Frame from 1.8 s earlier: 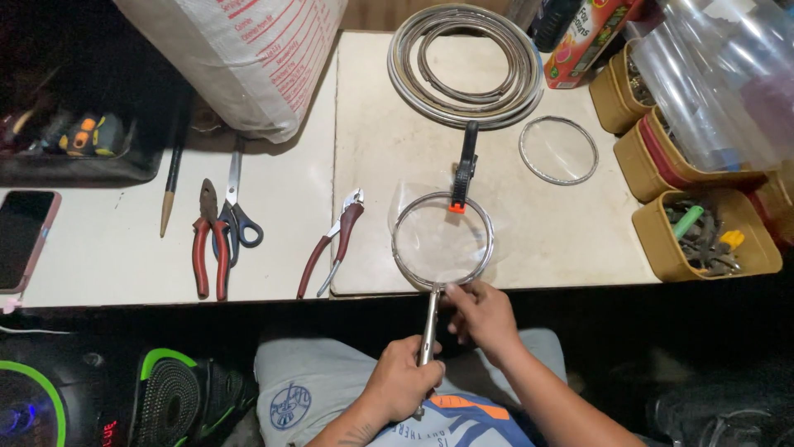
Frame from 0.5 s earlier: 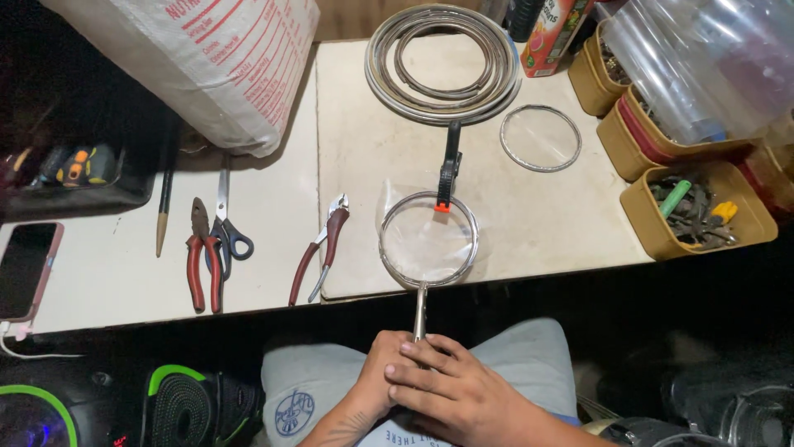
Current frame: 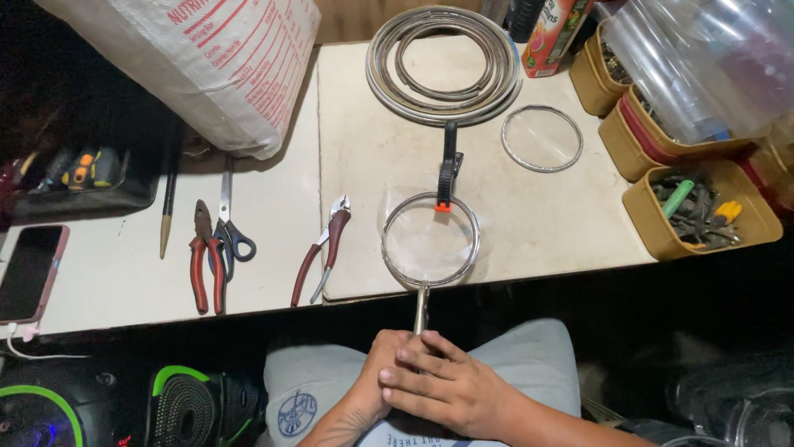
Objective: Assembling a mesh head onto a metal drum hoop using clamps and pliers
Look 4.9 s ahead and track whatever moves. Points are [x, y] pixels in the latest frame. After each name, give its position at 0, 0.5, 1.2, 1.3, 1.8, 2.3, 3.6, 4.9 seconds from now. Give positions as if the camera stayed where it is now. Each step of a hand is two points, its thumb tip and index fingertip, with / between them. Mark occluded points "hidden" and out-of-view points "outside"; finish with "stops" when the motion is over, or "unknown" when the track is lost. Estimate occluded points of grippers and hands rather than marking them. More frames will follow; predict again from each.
metal hoop with clear mesh sheet: [431, 241] [440, 244] [443, 242] [444, 240] [441, 248] [439, 249] [442, 249] [443, 260]
silver locking pliers: [421, 325] [437, 331] [440, 322] [443, 322] [438, 331] [435, 333] [437, 329] [438, 351]
maroon-handled pliers: [328, 243] [328, 243] [331, 271] [347, 310] [393, 331] stops
black spring clamp with orange tips: [449, 170] [464, 175] [467, 174] [468, 173] [466, 180] [466, 182] [471, 182] [474, 190]
left hand: [430, 340]/[413, 360] [350, 275]/[323, 256] [354, 295]/[345, 309] [367, 326]/[364, 332] [388, 362]/[413, 340] [385, 358]/[409, 342] [383, 363]/[387, 369] [384, 351]/[394, 356]
right hand: [415, 400]/[385, 392] [419, 424]/[424, 417] [405, 417]/[427, 416] [409, 416]/[432, 415] [400, 423]/[428, 421] [400, 424]/[425, 425] [420, 416]/[420, 417] [428, 428]/[427, 429]

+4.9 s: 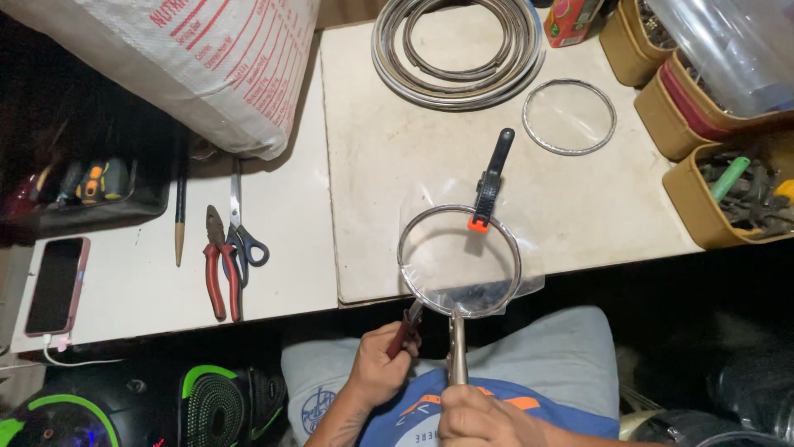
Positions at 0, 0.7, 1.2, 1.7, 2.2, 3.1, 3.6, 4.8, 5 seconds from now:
silver locking pliers: [457, 358] [453, 354] [447, 347] [447, 346] [446, 354] [443, 361] [441, 364] [455, 371] [459, 373]
maroon-handled pliers: [406, 333] [401, 330] [395, 328] [394, 329] [406, 336] [403, 341] [401, 342] [393, 336] [390, 337]
left hand: [402, 353]/[412, 358] [398, 357]/[394, 365] [391, 352]/[382, 362] [385, 356]/[374, 361] [400, 361]/[414, 360] [402, 364]/[411, 359] [397, 368]/[415, 349] [390, 364]/[400, 356] [383, 360]/[391, 356]
right hand: [448, 440]/[448, 440] [435, 428]/[442, 437] [414, 439]/[433, 439] [415, 437]/[432, 438] [417, 439]/[430, 442] [435, 444]/[433, 443] [431, 446]/[433, 445] outside outside

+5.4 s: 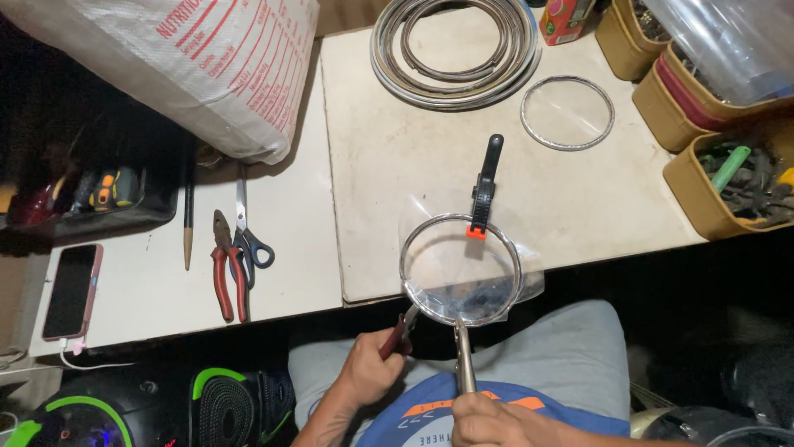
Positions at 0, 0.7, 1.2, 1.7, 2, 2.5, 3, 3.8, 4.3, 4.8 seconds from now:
metal hoop with clear mesh sheet: [460, 269] [454, 257] [455, 258] [456, 258] [456, 258] [454, 259] [450, 259] [450, 266] [455, 265] [445, 256]
silver locking pliers: [465, 365] [449, 348] [448, 346] [447, 345] [448, 345] [447, 347] [444, 348] [453, 358] [454, 357] [433, 345]
maroon-handled pliers: [398, 334] [389, 322] [386, 320] [384, 320] [383, 317] [395, 327] [407, 332] [398, 332] [399, 331] [391, 329]
left hand: [393, 359]/[400, 357] [387, 353]/[386, 355] [379, 349]/[365, 354] [375, 355]/[370, 359] [376, 348]/[363, 353] [395, 366]/[401, 362] [408, 366]/[420, 361] [391, 358]/[390, 356] [395, 352]/[391, 360] [390, 364]/[385, 370]
right hand: [463, 446]/outside [424, 438]/[440, 442] [422, 436]/[439, 441] [421, 431]/[447, 439] [421, 429]/[440, 437] [422, 435]/[430, 441] [426, 440]/[433, 442] outside outside [409, 433]/[413, 439]

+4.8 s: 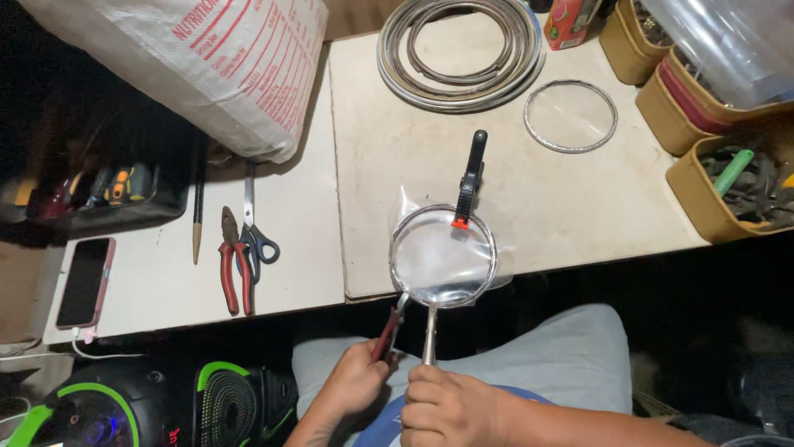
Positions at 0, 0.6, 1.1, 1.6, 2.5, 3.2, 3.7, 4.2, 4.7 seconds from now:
metal hoop with clear mesh sheet: [443, 256] [443, 255] [443, 257] [444, 255] [444, 257] [445, 259] [449, 247] stops
silver locking pliers: [429, 343] [428, 341] [427, 341] [427, 342] [429, 343] [431, 344] [432, 332] [430, 322] [417, 333]
maroon-handled pliers: [391, 329] [392, 333] [396, 335] [398, 336] [388, 329] [387, 326] [338, 276] [341, 238] [341, 238]
black spring clamp with orange tips: [470, 183] [469, 181] [469, 182] [472, 181] [473, 183] [474, 185] [482, 176] stops
left hand: [388, 363]/[384, 369] [390, 378]/[392, 372] [391, 371]/[393, 370] [387, 378]/[389, 375] [381, 379]/[375, 379] [376, 363]/[361, 368] [336, 304]/[328, 292] [428, 344]/[425, 356] [423, 375]/[424, 365]
right hand: [403, 428]/[407, 434] [397, 423]/[405, 431] [391, 426]/[411, 427] [392, 427]/[415, 430] [396, 427]/[410, 432] [398, 427]/[406, 432] [405, 419]/[408, 417] [401, 395]/[394, 398] [480, 316]/[480, 300]

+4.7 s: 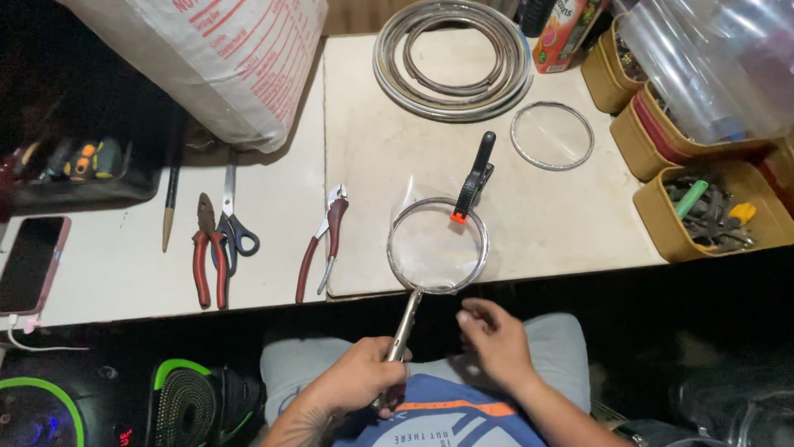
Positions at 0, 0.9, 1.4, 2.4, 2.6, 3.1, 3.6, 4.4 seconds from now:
silver locking pliers: [401, 335] [411, 341] [411, 338] [426, 341] [427, 341] [433, 340] stops
black spring clamp with orange tips: [475, 180] [483, 180] [491, 183] stops
left hand: [405, 378]/[406, 367] [409, 395]/[419, 368] [411, 391]/[418, 373] [419, 396]/[431, 344] [421, 397]/[433, 345] [432, 393]/[439, 371] [435, 390]/[439, 376] [435, 387]/[436, 377]
right hand: [461, 321]/[460, 306] [445, 289]/[454, 284] [439, 286]/[446, 283] [443, 276]/[445, 282] [443, 276]/[445, 282] [444, 276]/[446, 281] [444, 276]/[449, 277] [461, 289]/[451, 285]

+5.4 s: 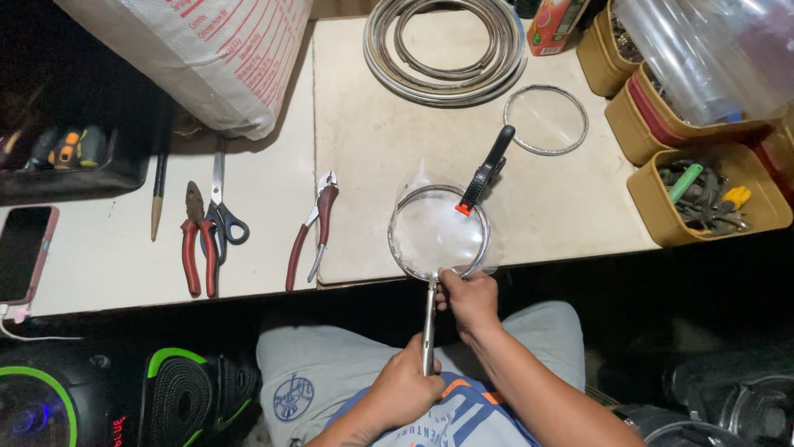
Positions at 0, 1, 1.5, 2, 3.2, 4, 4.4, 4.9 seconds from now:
metal hoop with clear mesh sheet: [438, 232] [437, 224] [441, 227] [437, 239] [444, 250] [446, 258] stops
silver locking pliers: [429, 328] [419, 316] [423, 303] [418, 320] [432, 337] [440, 348] stops
maroon-handled pliers: [316, 223] [316, 223] [316, 223] [316, 223] [379, 314] [382, 320] stops
black spring clamp with orange tips: [485, 173] [486, 164] [490, 168] [492, 181] [501, 197] stops
left hand: [432, 384]/[433, 366] [427, 348]/[425, 355] [425, 321]/[408, 344] [344, 260]/[309, 229] [370, 354]/[398, 326] [366, 358]/[401, 339] [368, 354]/[399, 338] [372, 355]/[397, 348]
right hand: [440, 271]/[440, 278] [453, 313]/[455, 300] [395, 386]/[362, 381] [375, 406]/[385, 406] [416, 407]/[416, 425] [427, 428]/[440, 443] stops

